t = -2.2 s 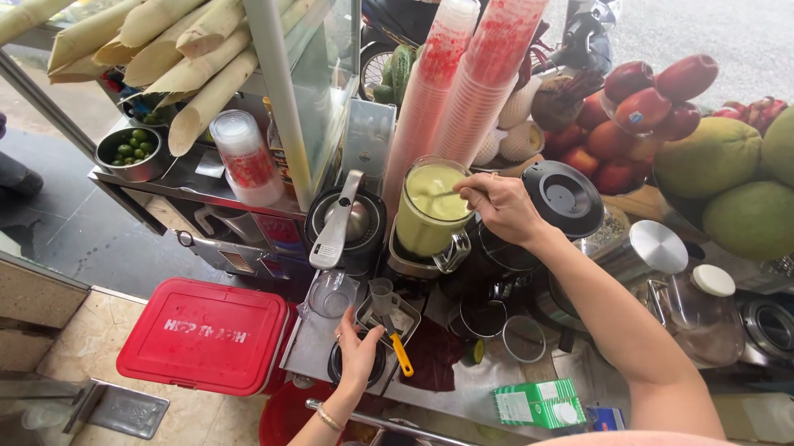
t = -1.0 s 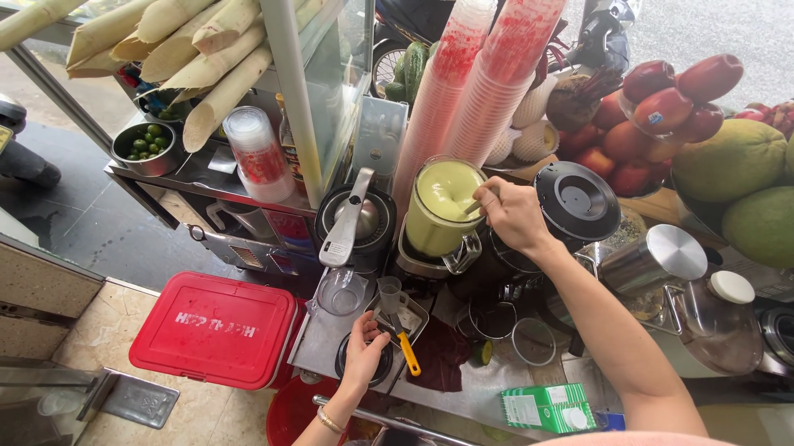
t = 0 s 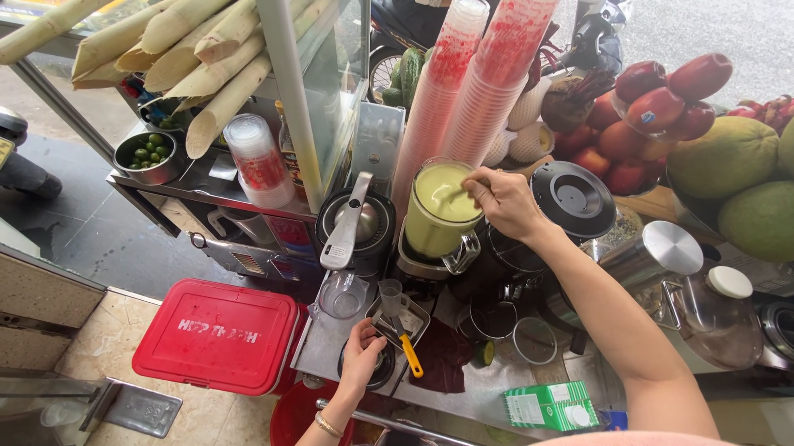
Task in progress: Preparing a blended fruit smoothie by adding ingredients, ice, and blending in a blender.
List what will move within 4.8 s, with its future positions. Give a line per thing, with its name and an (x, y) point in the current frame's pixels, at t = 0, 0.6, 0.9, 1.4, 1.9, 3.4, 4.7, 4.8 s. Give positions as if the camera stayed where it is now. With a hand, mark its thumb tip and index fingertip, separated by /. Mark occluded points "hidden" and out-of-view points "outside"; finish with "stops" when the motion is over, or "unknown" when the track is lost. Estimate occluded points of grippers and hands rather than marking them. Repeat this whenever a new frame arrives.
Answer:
long metal spoon: (458, 193) (467, 200) (474, 172) (453, 200) (453, 183) (443, 192) (464, 249) (462, 254)
left hand: (381, 340)/(371, 320) (380, 340)/(371, 321) (380, 340)/(371, 321) (379, 342)/(371, 323) (380, 343)/(372, 325) (381, 342)/(375, 325) (414, 234)/(359, 207) (415, 236)/(360, 208)
right hand: (467, 187)/(466, 187) (476, 183)/(472, 187) (498, 163)/(494, 166) (456, 185)/(456, 183) (460, 164)/(460, 167) (449, 168)/(447, 174) (528, 236)/(511, 236) (522, 252)/(506, 246)

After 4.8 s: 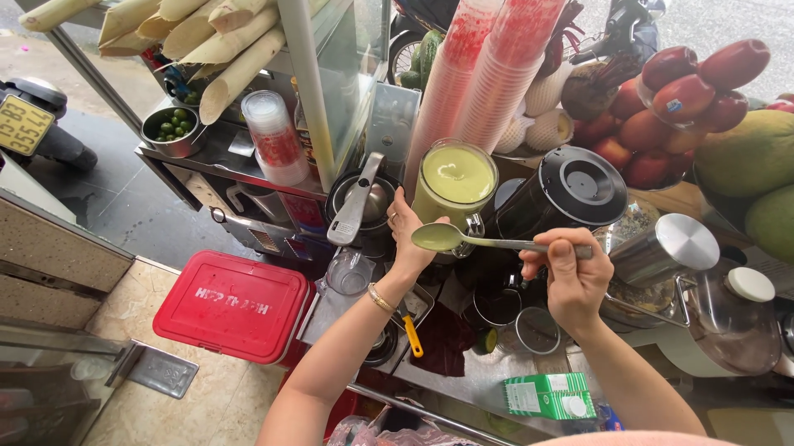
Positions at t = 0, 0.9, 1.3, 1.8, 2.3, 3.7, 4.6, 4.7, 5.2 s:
long metal spoon: (496, 243) (493, 239) (552, 196) (541, 194) (533, 192) (508, 192) (514, 205) (518, 211) (543, 176)
left hand: (448, 222)/(396, 189) (450, 229)/(399, 193) (484, 292)/(465, 237) unknown
right hand: (561, 246)/(544, 240) (555, 237)/(540, 234) (621, 203)/(604, 203) (596, 202)/(580, 200) (580, 202)/(568, 199) (545, 182)/(533, 186) (524, 190)/(522, 193) (536, 194)/(526, 202) (586, 201)/(577, 193)

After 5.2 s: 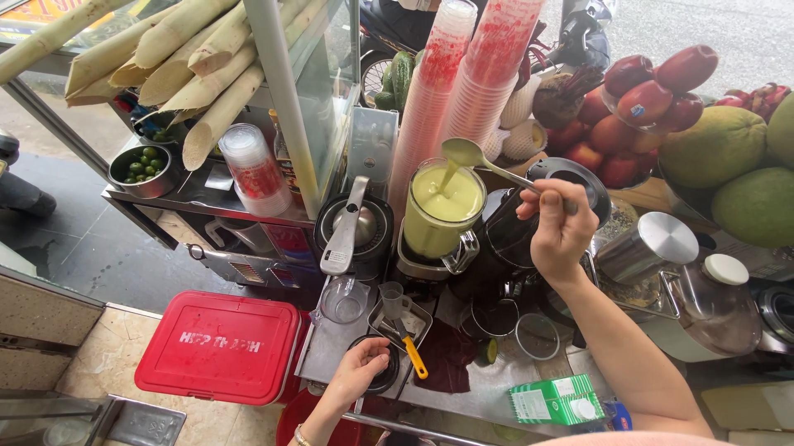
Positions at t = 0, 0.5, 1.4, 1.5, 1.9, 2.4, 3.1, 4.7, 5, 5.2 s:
long metal spoon: (505, 173) (481, 221) (488, 203) (490, 188) (611, 276) (524, 306) hidden hidden hidden hidden
green milk carton: (555, 401) (555, 401) (555, 401) (555, 401) (555, 401) (617, 365) (691, 415) hidden hidden hidden
small blue cream carton: (619, 414) (619, 414) (619, 414) (619, 414) (619, 414) (619, 414) (602, 382) hidden outside outside
left hand: (385, 358)/(388, 342) (388, 360)/(392, 344) (399, 357)/(403, 342) (404, 357)/(408, 342) (460, 346)/(461, 324) (529, 407)/(506, 338) (541, 393)/(526, 345) outside outside outside
right hand: (547, 193)/(538, 186) (495, 246)/(492, 237) (528, 223)/(514, 215) (546, 216)/(529, 209) (672, 302)/(648, 292) (531, 312)/(531, 304) (568, 393)/(610, 371) unknown

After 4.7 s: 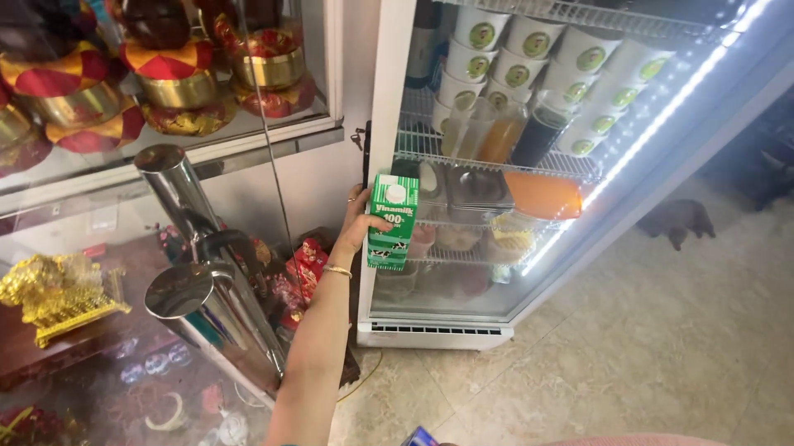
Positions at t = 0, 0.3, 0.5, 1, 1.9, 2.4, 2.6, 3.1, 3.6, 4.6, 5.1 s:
green milk carton: (391, 223) (406, 262) (439, 330) (472, 287) (444, 62) (439, 13) (439, 13) (439, 13) (419, 43) (453, 90) (453, 90)
small blue cream carton: hidden outside outside (399, 424) (463, 174) (413, 113) (418, 106) (415, 90) (406, 102) (452, 390) outside
glass fridge door: (521, 161) (528, 179) (563, 197) (651, 271) (651, 271) (651, 271) (651, 271) (651, 271) (676, 284) (768, 330) (607, 299)
left hand: (385, 227)/(382, 191) (401, 276)/(388, 232) (433, 358)/(424, 293) (455, 321)/(446, 246) (425, 104)/(406, 66) (435, 151)/(435, 134) (434, 143)/(433, 129) (428, 133)/(428, 113) (431, 230)/(421, 205) (461, 396)/(436, 363) outside/(402, 435)

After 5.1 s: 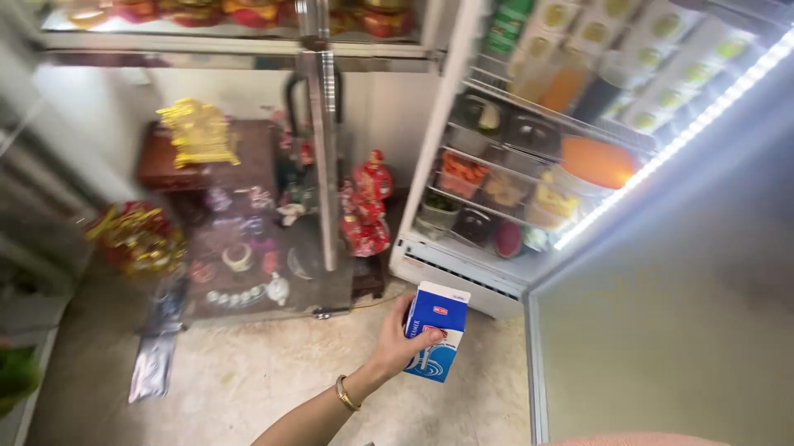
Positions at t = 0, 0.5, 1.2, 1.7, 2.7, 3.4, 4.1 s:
small blue cream carton: (435, 332) (159, 382) outside outside outside outside outside
left hand: (440, 332)/(428, 298) (169, 383)/(135, 358) outside outside outside outside outside
right hand: (724, 426)/(715, 408) (336, 309)/(331, 299) outside outside outside outside outside

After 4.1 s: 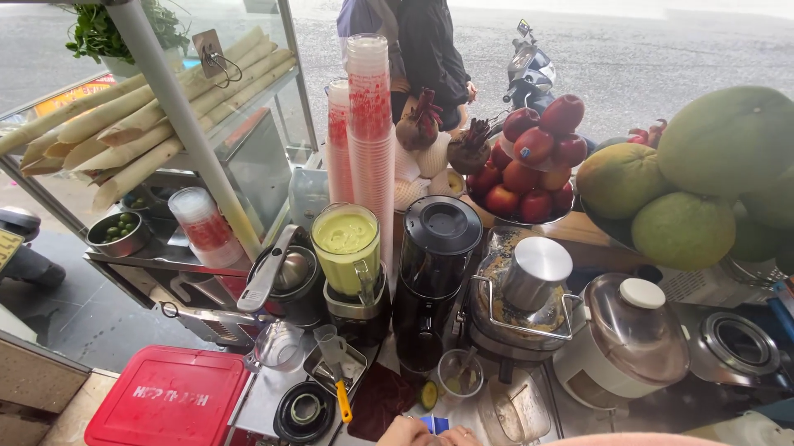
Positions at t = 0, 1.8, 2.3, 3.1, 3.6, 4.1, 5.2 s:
small blue cream carton: (434, 426) (436, 412) (440, 409) (446, 398) (445, 408) (434, 407) (435, 421)
right hand: (439, 435)/(442, 433) (453, 416)/(453, 414) (446, 417)/(458, 412) (460, 411)/(464, 407) (456, 410)/(460, 405) (446, 412)/(452, 406) (441, 416)/(445, 415)

